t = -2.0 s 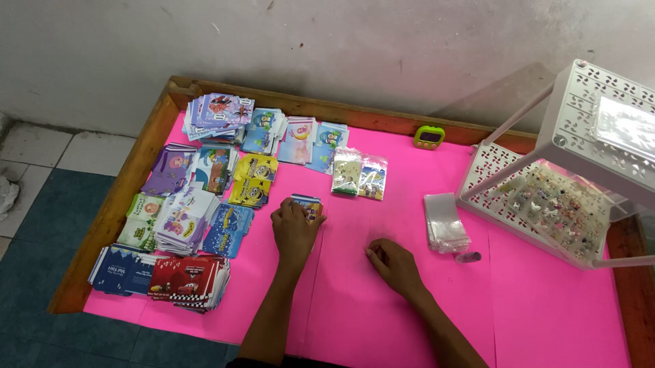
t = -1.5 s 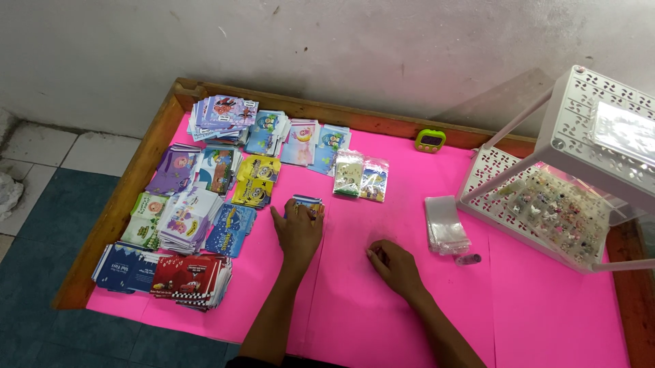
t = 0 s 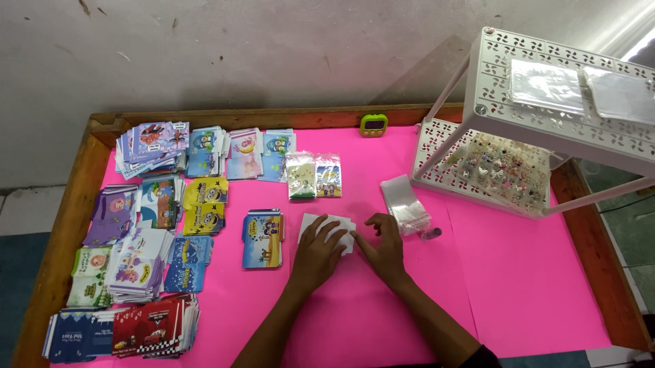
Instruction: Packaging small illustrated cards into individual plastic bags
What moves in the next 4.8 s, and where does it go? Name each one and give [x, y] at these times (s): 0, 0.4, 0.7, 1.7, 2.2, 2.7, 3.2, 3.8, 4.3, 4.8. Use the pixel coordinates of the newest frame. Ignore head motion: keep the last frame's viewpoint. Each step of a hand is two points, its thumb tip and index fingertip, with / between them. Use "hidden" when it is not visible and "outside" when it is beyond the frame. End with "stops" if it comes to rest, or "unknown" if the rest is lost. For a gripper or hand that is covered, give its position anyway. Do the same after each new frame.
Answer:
small purple glue stick: [431, 234] [431, 234] [431, 234] [431, 234] [431, 234] [430, 235] [430, 236] [361, 235] [366, 234] [370, 228]
left hand: [344, 244]/[345, 231] [351, 246]/[349, 238] [351, 247]/[346, 244] [347, 252]/[346, 254] [347, 254]/[345, 257] [343, 250]/[346, 256] [328, 236]/[329, 246] [341, 242]/[323, 262] [343, 241]/[343, 242] [341, 240]/[338, 223]
right hand: [354, 232]/[369, 224] [351, 241]/[361, 234] [349, 243]/[359, 236] [349, 250]/[356, 239] [346, 252]/[353, 240] [400, 259]/[405, 244] [428, 237]/[433, 229] [352, 234]/[350, 223] [352, 234]/[354, 221] [357, 226]/[361, 217]

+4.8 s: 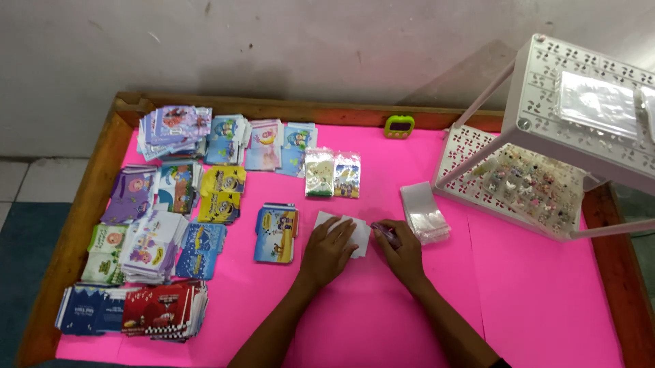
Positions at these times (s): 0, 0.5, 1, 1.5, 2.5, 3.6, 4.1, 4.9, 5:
small purple glue stick: [387, 234] [380, 240] [367, 262] [383, 239] [370, 230] [375, 229] [365, 261] [371, 254] [375, 239]
right hand: [374, 231]/[379, 221] [366, 238]/[372, 233] [354, 261]/[358, 257] [370, 237]/[376, 233] [359, 228]/[364, 224] [362, 230]/[368, 224] [353, 259]/[359, 255] [360, 253]/[367, 248] [364, 239]/[371, 234]

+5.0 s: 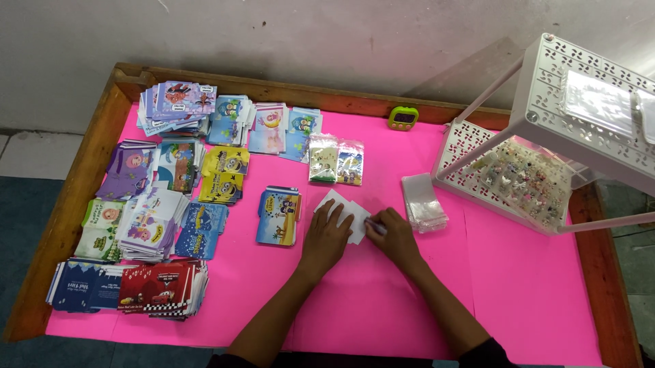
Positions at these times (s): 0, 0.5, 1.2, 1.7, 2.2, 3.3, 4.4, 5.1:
small purple glue stick: [377, 226] [365, 211] [379, 227] [377, 232] [374, 224] [380, 231] [375, 221] [362, 208]
right hand: [366, 226]/[372, 221] [355, 210]/[362, 206] [368, 227]/[375, 222] [368, 232]/[374, 227] [363, 224]/[369, 220] [369, 230]/[376, 226] [366, 220]/[372, 216] [352, 206]/[357, 202]

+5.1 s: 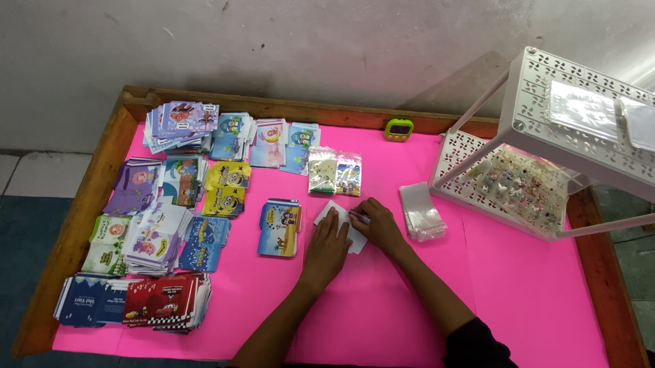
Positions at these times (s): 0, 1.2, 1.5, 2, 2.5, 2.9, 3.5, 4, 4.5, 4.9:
small purple glue stick: [361, 218] [369, 249] [375, 233] [363, 221] [376, 233] [366, 257] [373, 248] [384, 217] [365, 224] [378, 242]
left hand: [351, 241]/[346, 224] [352, 240]/[349, 226] [352, 239]/[351, 227] [351, 240]/[351, 227] [351, 240]/[351, 228] [351, 241]/[351, 228] [351, 241]/[353, 231] [347, 242]/[351, 232] [347, 247]/[364, 243] [344, 245]/[356, 231]
right hand: [351, 216]/[356, 212] [360, 250]/[365, 245] [364, 234]/[371, 229] [354, 219]/[359, 214] [367, 232]/[372, 226] [354, 257]/[358, 250] [365, 247]/[370, 242] [376, 220]/[382, 216] [357, 225]/[361, 219] [369, 242]/[375, 237]

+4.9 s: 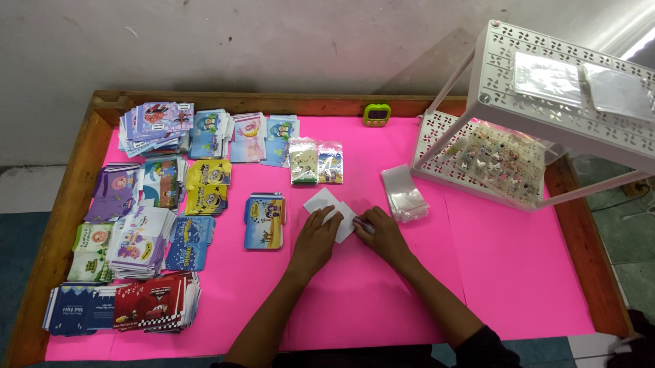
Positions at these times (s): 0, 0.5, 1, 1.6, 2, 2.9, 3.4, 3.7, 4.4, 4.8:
small purple glue stick: [364, 226] [390, 229] [424, 225] stops
left hand: [330, 232]/[341, 216] [348, 240]/[347, 220] [340, 238]/[346, 228] [340, 233]/[339, 232] [339, 235]/[339, 230] [335, 236]/[342, 235] stops
right hand: [355, 227]/[361, 221] [383, 233]/[383, 224] [414, 226]/[429, 217] [357, 232]/[359, 222] [350, 232]/[354, 229] [351, 229]/[355, 226] stops

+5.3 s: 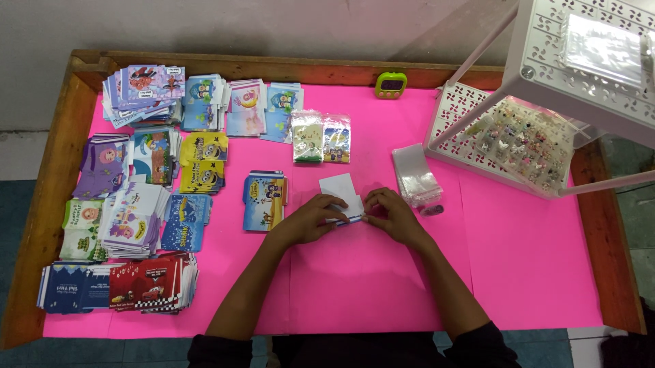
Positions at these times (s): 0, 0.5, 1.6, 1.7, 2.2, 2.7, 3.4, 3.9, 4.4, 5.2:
illustrated paper card with white back: [341, 198] [341, 199] [339, 198] [340, 198] [339, 198] [338, 199] [339, 200] [339, 198] [339, 199] [342, 216]
right hand: [364, 220]/[366, 211] [348, 231]/[353, 241] [347, 226]/[354, 238] [350, 226]/[357, 237] [364, 221]/[370, 232] [341, 232]/[347, 241] [356, 224]/[362, 233] [343, 226]/[349, 236] [339, 229]/[347, 237] [359, 212]/[361, 194]

